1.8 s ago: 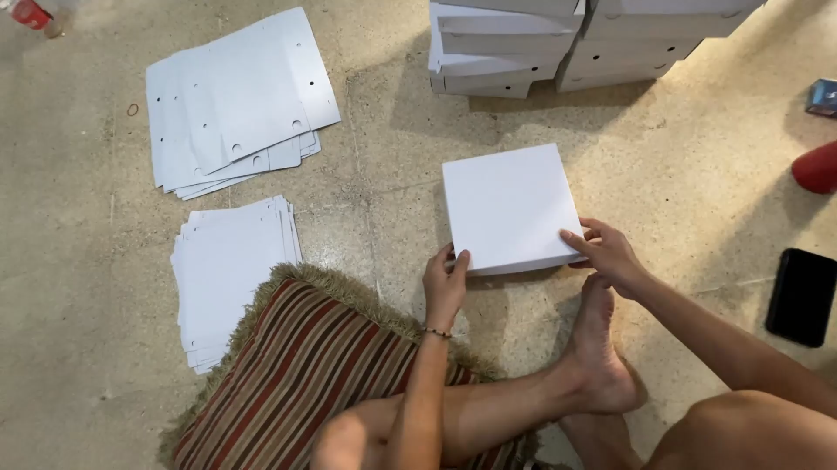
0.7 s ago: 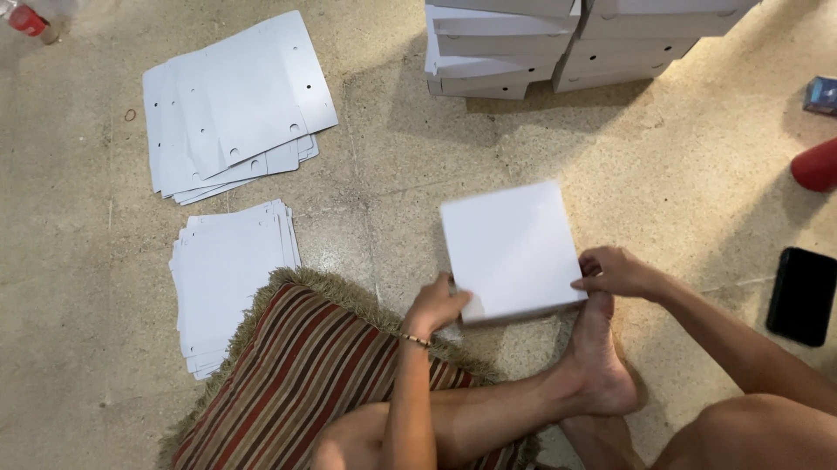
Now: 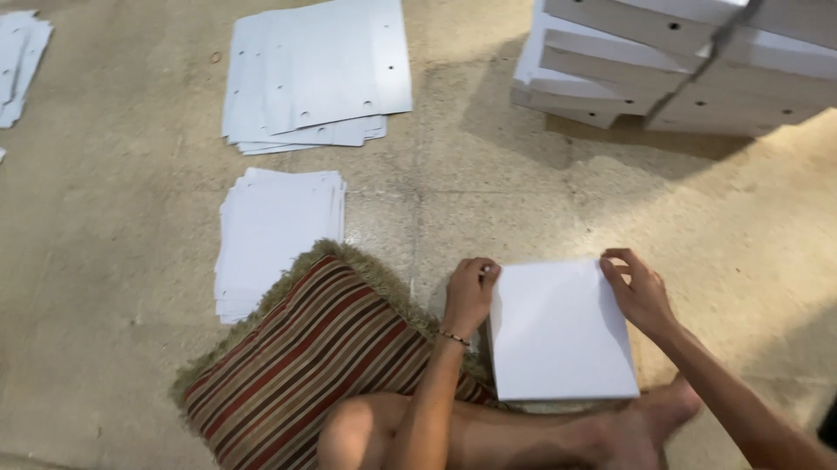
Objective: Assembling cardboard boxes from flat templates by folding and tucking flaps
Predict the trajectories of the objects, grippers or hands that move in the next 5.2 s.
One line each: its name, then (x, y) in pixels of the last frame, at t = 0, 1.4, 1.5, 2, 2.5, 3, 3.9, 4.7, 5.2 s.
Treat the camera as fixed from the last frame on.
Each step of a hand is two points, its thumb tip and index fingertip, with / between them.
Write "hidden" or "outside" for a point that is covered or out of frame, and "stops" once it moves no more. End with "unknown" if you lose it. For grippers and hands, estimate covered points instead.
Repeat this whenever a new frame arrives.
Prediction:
assembled white cardboard box: (561, 330) (552, 336) (556, 333) (575, 320) (594, 290) (610, 279) (600, 278) (426, 131) (483, 97)
left hand: (496, 263)/(494, 265) (510, 305)/(461, 263) (519, 324)/(460, 277) (534, 320)/(489, 277) (554, 328)/(515, 281) (538, 306)/(525, 299) (548, 314)/(513, 285) (416, 171)/(387, 187) (464, 125)/(423, 146)
right hand: (600, 265)/(600, 253) (650, 398)/(610, 366) (657, 407)/(612, 361) (638, 397)/(645, 370) (646, 353)/(626, 338) (645, 348)/(633, 339) (647, 351)/(630, 330) (664, 346)/(630, 313) (664, 345)/(626, 317)

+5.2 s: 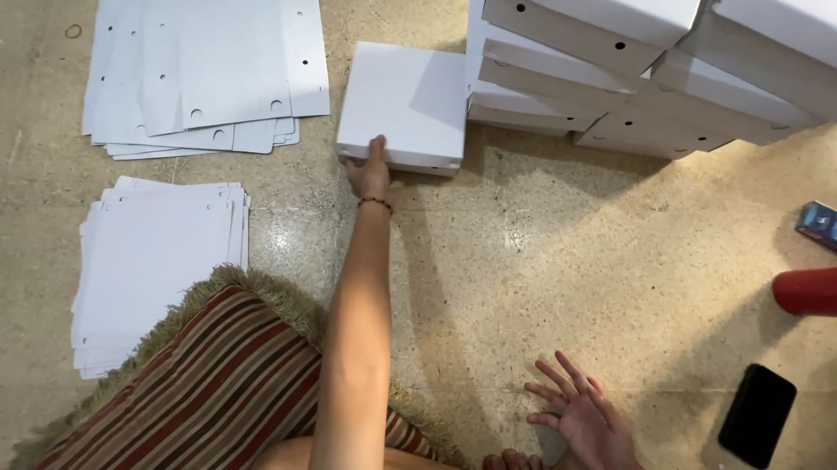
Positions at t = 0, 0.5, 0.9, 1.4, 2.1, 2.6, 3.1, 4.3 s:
assembled white cardboard box: (403, 107) (398, 85) (391, 92) stops
white and grey cardboard lid template: (160, 268) (160, 268) (160, 268) (165, 260) (7, 149) (460, 361) (511, 365) (535, 357)
left hand: (382, 139)/(339, 158) (385, 133)/(341, 159) (255, 211)/(195, 181) (240, 260)/(201, 240) outside (387, 313)/(393, 308) (432, 322)/(439, 289) (465, 333)/(469, 313)
right hand: (592, 388)/(555, 353) (591, 392)/(554, 355) (585, 397)/(548, 364) (577, 396)/(538, 366) (581, 403)/(541, 373) (577, 390)/(542, 368) (547, 388)/(555, 356) (595, 370)/(623, 389)

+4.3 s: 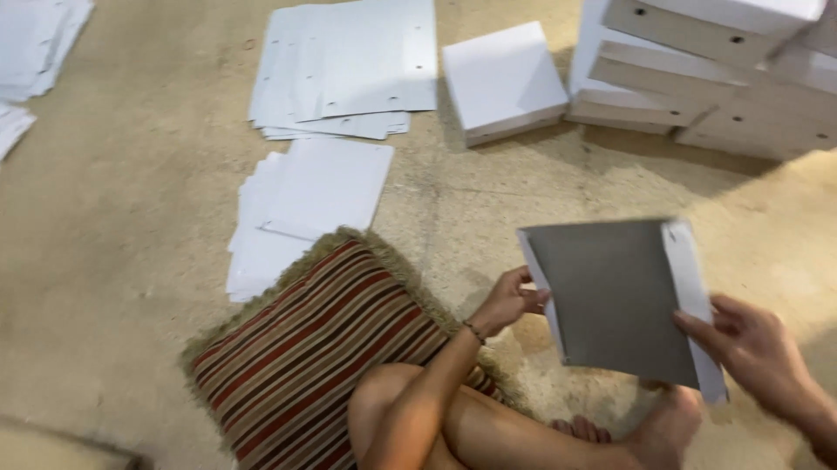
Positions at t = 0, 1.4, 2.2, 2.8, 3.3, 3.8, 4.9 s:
white and grey cardboard lid template: (620, 304) (596, 327) (592, 338) (602, 324) (612, 320) (610, 314) (572, 308)
left hand: (551, 290)/(554, 276) (527, 261)/(533, 255) (519, 255)/(520, 246) (545, 284)/(547, 284) (543, 290)/(558, 251) (547, 283)/(539, 243) (513, 248)/(507, 236)
right hand: (679, 317)/(706, 337) (652, 269)/(623, 234) (679, 252)/(648, 246) (625, 298)/(629, 305) (638, 284)/(646, 289) (636, 285)/(641, 288) (637, 252)/(645, 235)

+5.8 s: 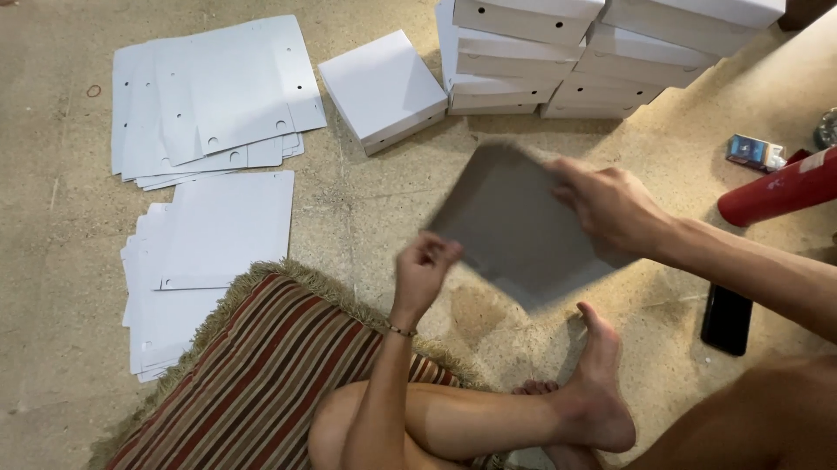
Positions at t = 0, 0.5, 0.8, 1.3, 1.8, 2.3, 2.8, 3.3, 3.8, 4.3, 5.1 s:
white and grey cardboard lid template: (526, 225) (554, 315) (550, 315) (519, 294) (512, 285) (510, 278) (532, 285) (532, 280) (506, 249) (468, 175) (538, 174)
left hand: (458, 253)/(456, 256) (459, 246)/(464, 239) (441, 241)/(451, 242) (466, 254)/(454, 238) (447, 241)/(436, 231) (417, 235)/(418, 240) (440, 241)/(445, 248) (454, 239)/(454, 248) (417, 239)/(421, 242) (411, 247)/(433, 238) (464, 280)/(451, 244)
right hand: (556, 197)/(554, 195) (541, 252)/(500, 236) (544, 249)/(496, 245) (528, 260)/(500, 234) (549, 256)/(554, 246) (563, 219)/(556, 191) (567, 202)/(568, 207) (582, 189)/(582, 192) (556, 224)/(561, 202) (527, 180)/(541, 121) (607, 142)/(584, 135)

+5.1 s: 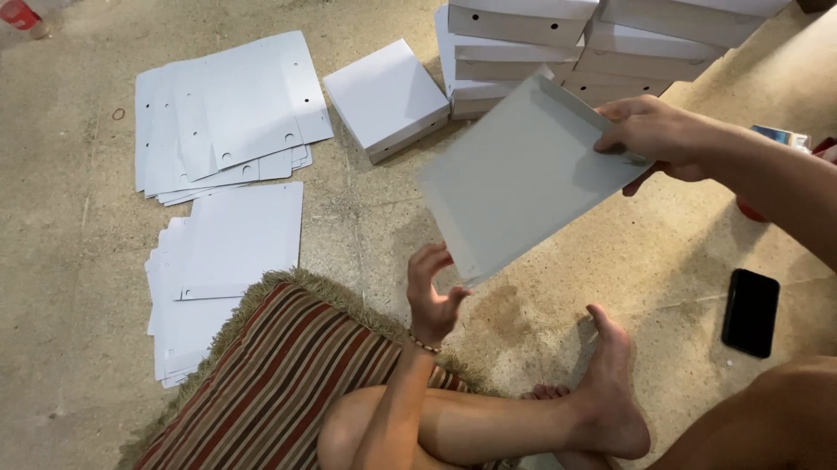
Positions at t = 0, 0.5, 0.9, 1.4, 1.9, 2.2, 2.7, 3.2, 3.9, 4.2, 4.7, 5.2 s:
white and grey cardboard lid template: (530, 176) (548, 187) (540, 276) (550, 269) (557, 300) (528, 288) (519, 282) (527, 286) (527, 288) (513, 294) (491, 296) (487, 296)
left hand: (459, 285)/(447, 249) (487, 286)/(490, 277) (478, 259)/(484, 262) (498, 255)/(489, 252) (477, 261)/(478, 256) (483, 269)/(473, 262) (494, 269)/(491, 270) (502, 270)/(497, 273) (490, 257)/(489, 254) (494, 259)/(492, 255) stops
right hand: (599, 141)/(576, 135) (591, 86)/(572, 130) (508, 260)/(489, 206) (521, 293)/(514, 255) (526, 274)/(510, 262) (524, 267)/(509, 253) (509, 264)/(503, 257) (508, 265)/(502, 258) (511, 248)/(508, 250) (509, 251)/(505, 246) (508, 254)/(507, 250) (507, 252)/(509, 253)

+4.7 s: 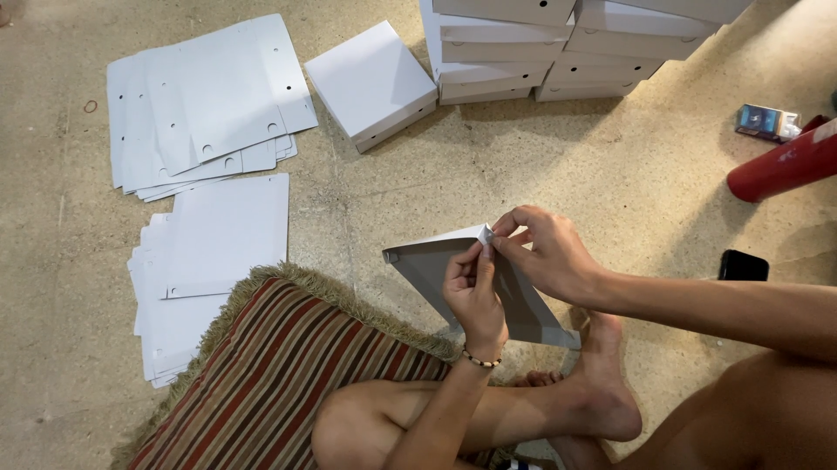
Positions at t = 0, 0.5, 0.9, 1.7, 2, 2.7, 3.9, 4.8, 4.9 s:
white and grey cardboard lid template: (481, 287) (477, 287) (469, 287) (464, 270) (446, 249) (438, 256) (459, 224) (493, 210) (492, 209)
left hand: (486, 249)/(483, 245) (489, 250)/(486, 245) (491, 255)/(489, 243) (462, 243)/(448, 248) (383, 240)/(373, 253) (358, 240)/(358, 260) (471, 241)/(472, 223) (520, 260)/(515, 271) (520, 257)/(515, 270)
right hand: (498, 243)/(497, 240) (497, 242)/(499, 242) (494, 244)/(494, 242) (490, 265)/(463, 227) (482, 314)/(461, 247) (500, 271)/(488, 260) (490, 260)/(484, 240) (520, 241)/(526, 247) (525, 239)/(527, 245)

